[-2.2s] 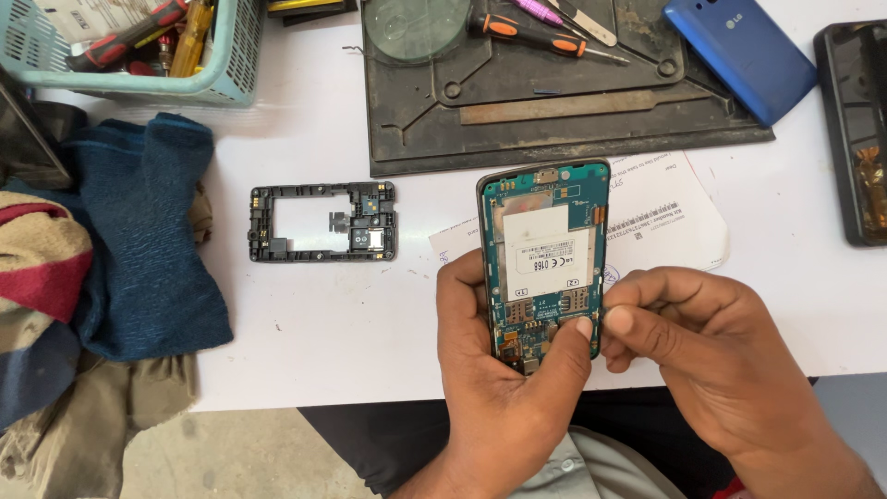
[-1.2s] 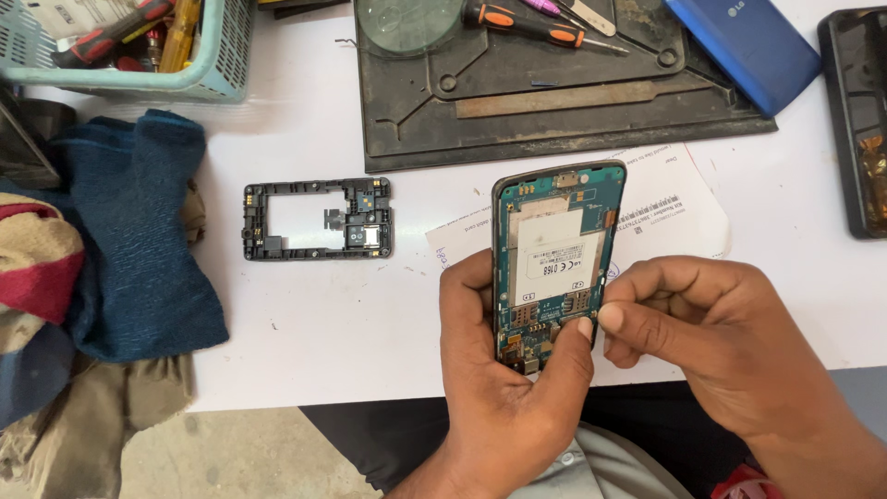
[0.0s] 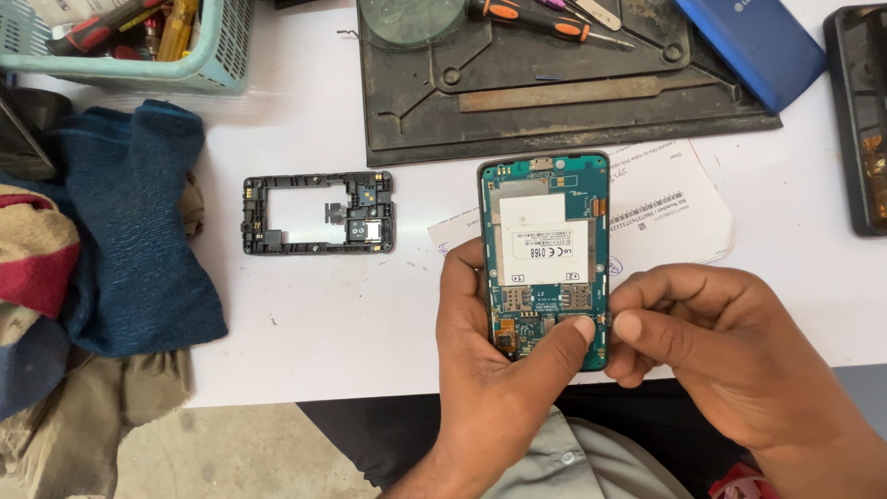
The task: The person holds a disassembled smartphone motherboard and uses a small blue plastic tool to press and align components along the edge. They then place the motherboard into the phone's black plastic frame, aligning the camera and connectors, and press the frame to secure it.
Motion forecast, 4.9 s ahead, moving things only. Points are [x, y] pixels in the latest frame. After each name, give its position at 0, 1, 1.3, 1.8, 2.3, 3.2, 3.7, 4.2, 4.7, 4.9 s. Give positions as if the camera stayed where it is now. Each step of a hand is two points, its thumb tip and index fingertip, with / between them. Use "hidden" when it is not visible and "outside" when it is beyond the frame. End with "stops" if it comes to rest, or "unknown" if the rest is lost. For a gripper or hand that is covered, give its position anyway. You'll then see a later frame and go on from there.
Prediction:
opened smartphone with exposed green motherboard: [546, 263] [658, 166] [683, 156] [679, 117] [696, 139] [687, 198] [667, 230] [671, 262] [669, 287] [659, 291]
small blue plastic piece: hidden [704, 212] [731, 203] [778, 218] [868, 246] hidden hidden [708, 315] [699, 340] [695, 344]
left hand: [577, 324]/[526, 254] [697, 205]/[639, 164] [722, 190]/[664, 150] [734, 182]/[645, 128] [769, 214]/[657, 130] [741, 262]/[662, 197] [713, 297]/[633, 229] [701, 331]/[627, 262] [699, 361]/[623, 282] [694, 362]/[618, 284]
right hand: [636, 322]/[613, 314] [715, 220]/[718, 198] [738, 208]/[737, 188] [847, 202]/[824, 188] outside/[870, 217] [773, 273]/[759, 257] [742, 298]/[740, 272] [727, 324]/[733, 281] [729, 330]/[715, 292] [718, 334]/[696, 308]

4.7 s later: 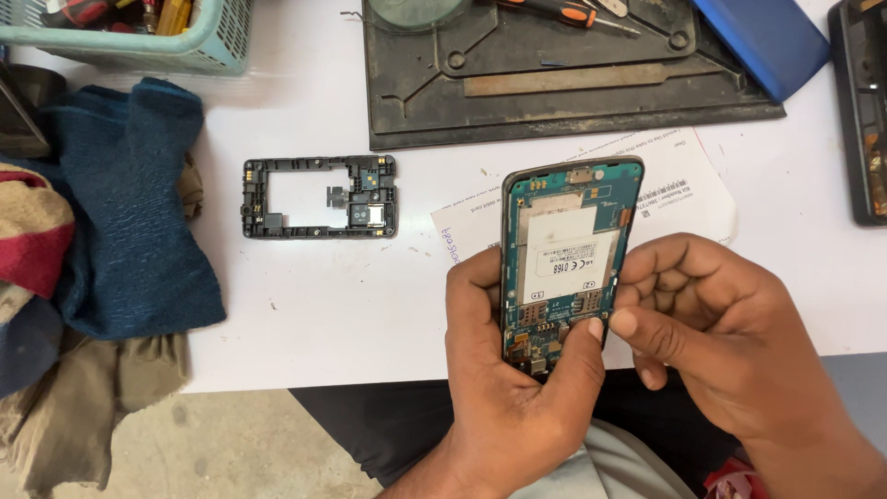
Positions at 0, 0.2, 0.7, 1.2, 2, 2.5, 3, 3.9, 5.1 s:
opened smartphone with exposed green motherboard: [565, 268] [559, 271] [542, 276] [537, 260] [552, 289] [554, 293] [554, 283] [555, 304] [530, 287]
small blue plastic piece: [607, 317] [603, 321] [594, 329] hidden hidden hidden hidden [663, 332] [630, 344]
left hand: [585, 329]/[530, 263] [582, 330]/[529, 265] [567, 341]/[516, 265] [563, 327]/[515, 255] [578, 353]/[530, 281] [584, 358]/[530, 285] [583, 348]/[530, 273] [561, 367]/[536, 272] [552, 355]/[505, 272]
right hand: [629, 308]/[624, 277] [621, 312]/[609, 291] [616, 324]/[607, 310] [624, 316]/[608, 303] [644, 338]/[624, 329] [644, 346]/[625, 331] [635, 342]/[632, 332] [669, 342]/[676, 333] [644, 351]/[632, 327]

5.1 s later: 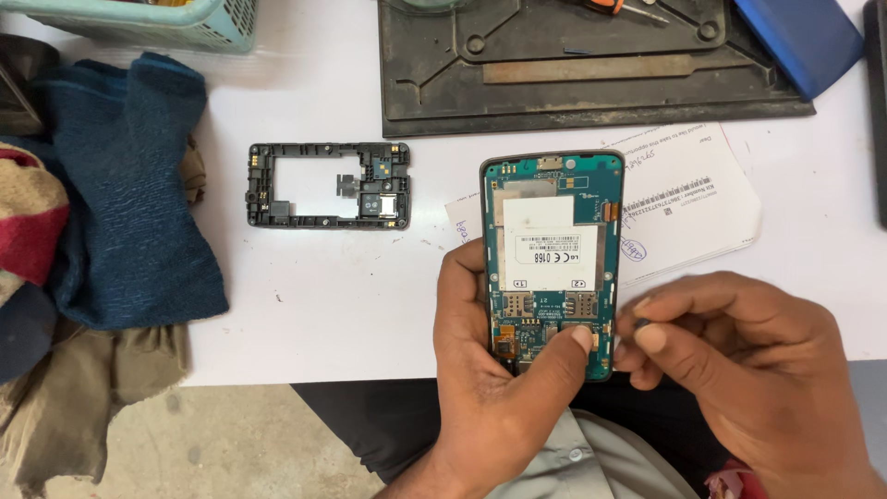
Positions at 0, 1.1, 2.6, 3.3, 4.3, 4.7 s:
opened smartphone with exposed green motherboard: [552, 266] [549, 268] [564, 299] [555, 298] [549, 299] [534, 307]
left hand: [573, 329]/[527, 252] [580, 330]/[519, 266] [582, 363]/[525, 289] [575, 366]/[531, 282] [578, 362]/[531, 282] [550, 368]/[523, 277]
right hand: [654, 329]/[642, 307] [629, 329]/[634, 297] [635, 349]/[627, 340] [634, 346]/[621, 351] [636, 343]/[619, 354] [620, 352]/[598, 376]

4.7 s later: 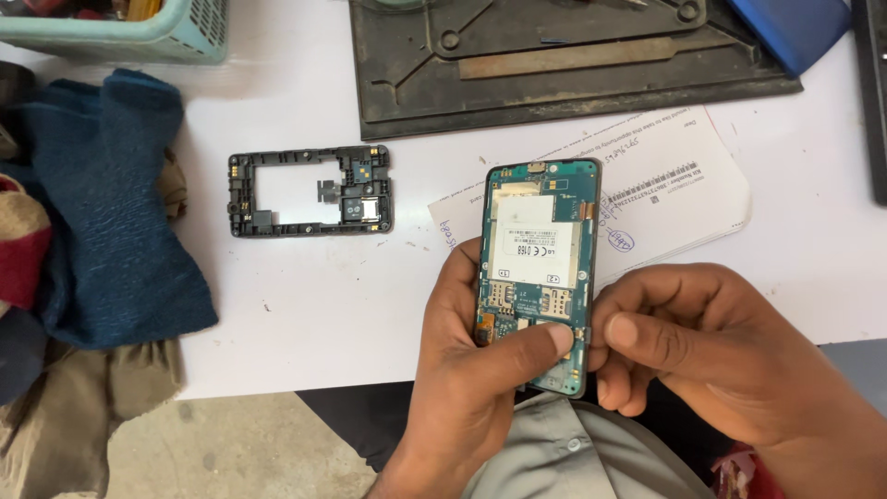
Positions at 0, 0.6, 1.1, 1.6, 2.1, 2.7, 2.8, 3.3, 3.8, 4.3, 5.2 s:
left hand: [555, 332]/[524, 247] [545, 339]/[521, 253] [555, 338]/[512, 259] [557, 332]/[507, 263] [555, 327]/[505, 259] [561, 337]/[510, 260] [562, 339]/[510, 265] [569, 354]/[522, 273] [575, 353]/[524, 273] [570, 354]/[520, 271] [576, 336]/[512, 263]
right hand: [625, 316]/[604, 344] [612, 325]/[593, 357] [605, 330]/[596, 341] [605, 320]/[591, 329] [619, 309]/[594, 329] [620, 322]/[601, 344] [622, 325]/[605, 344] [617, 334]/[599, 362] [624, 334]/[602, 358] [625, 330]/[603, 360] [628, 314]/[599, 332]

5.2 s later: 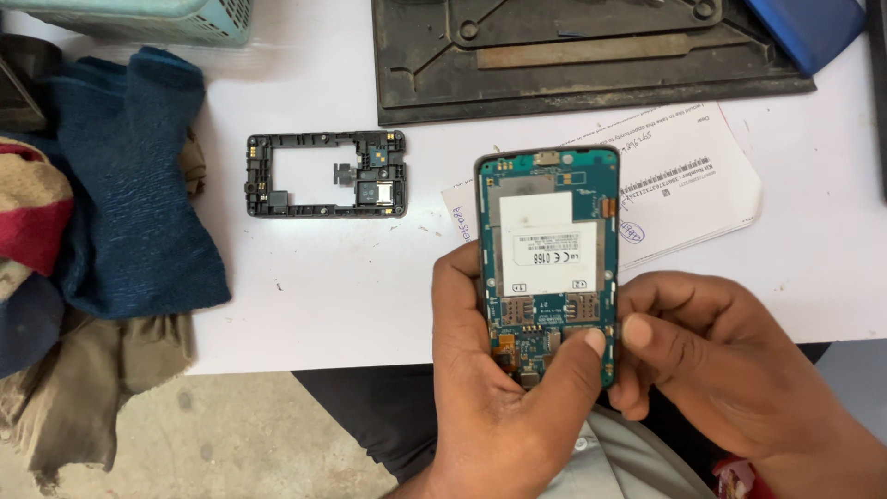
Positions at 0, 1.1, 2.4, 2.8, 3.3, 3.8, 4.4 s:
opened smartphone with exposed green motherboard: [549, 269] [547, 269] [586, 285] [583, 286] [582, 289] [582, 291] [567, 276]
small blue plastic piece: hidden [667, 313] [655, 337] [650, 337] [642, 346] [639, 341] [651, 335]
left hand: [587, 332]/[526, 258] [576, 336]/[463, 208] [630, 355]/[632, 339] [624, 353]/[631, 341] [619, 357]/[628, 334] [619, 352]/[626, 340] [589, 334]/[502, 193]
right hand: [638, 315]/[607, 332] [693, 305]/[663, 305] [684, 334]/[657, 340] [667, 345]/[653, 336] [650, 362]/[661, 329] [642, 348]/[661, 311] [657, 340]/[659, 312]

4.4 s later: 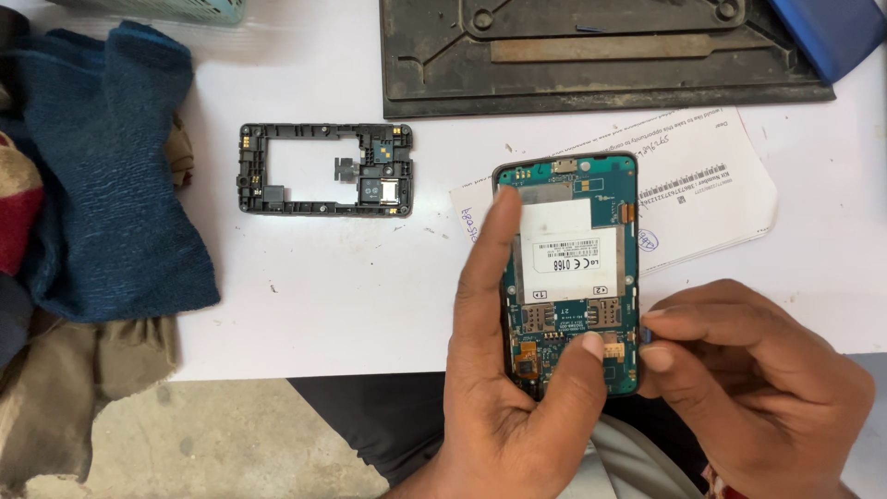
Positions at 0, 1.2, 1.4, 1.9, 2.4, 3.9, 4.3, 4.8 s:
left hand: [590, 334]/[505, 192] [579, 352]/[502, 219] [579, 344]/[513, 213] [577, 346]/[514, 215] [578, 357]/[517, 216] [574, 356]/[492, 228] [578, 364]/[505, 227] [576, 362]/[503, 228]
right hand: [652, 340]/[653, 313] [643, 340]/[639, 330] [643, 339]/[637, 336] [657, 336]/[641, 341] [653, 335]/[640, 345] [637, 335]/[635, 343] [645, 342]/[638, 360] [644, 342]/[639, 351]

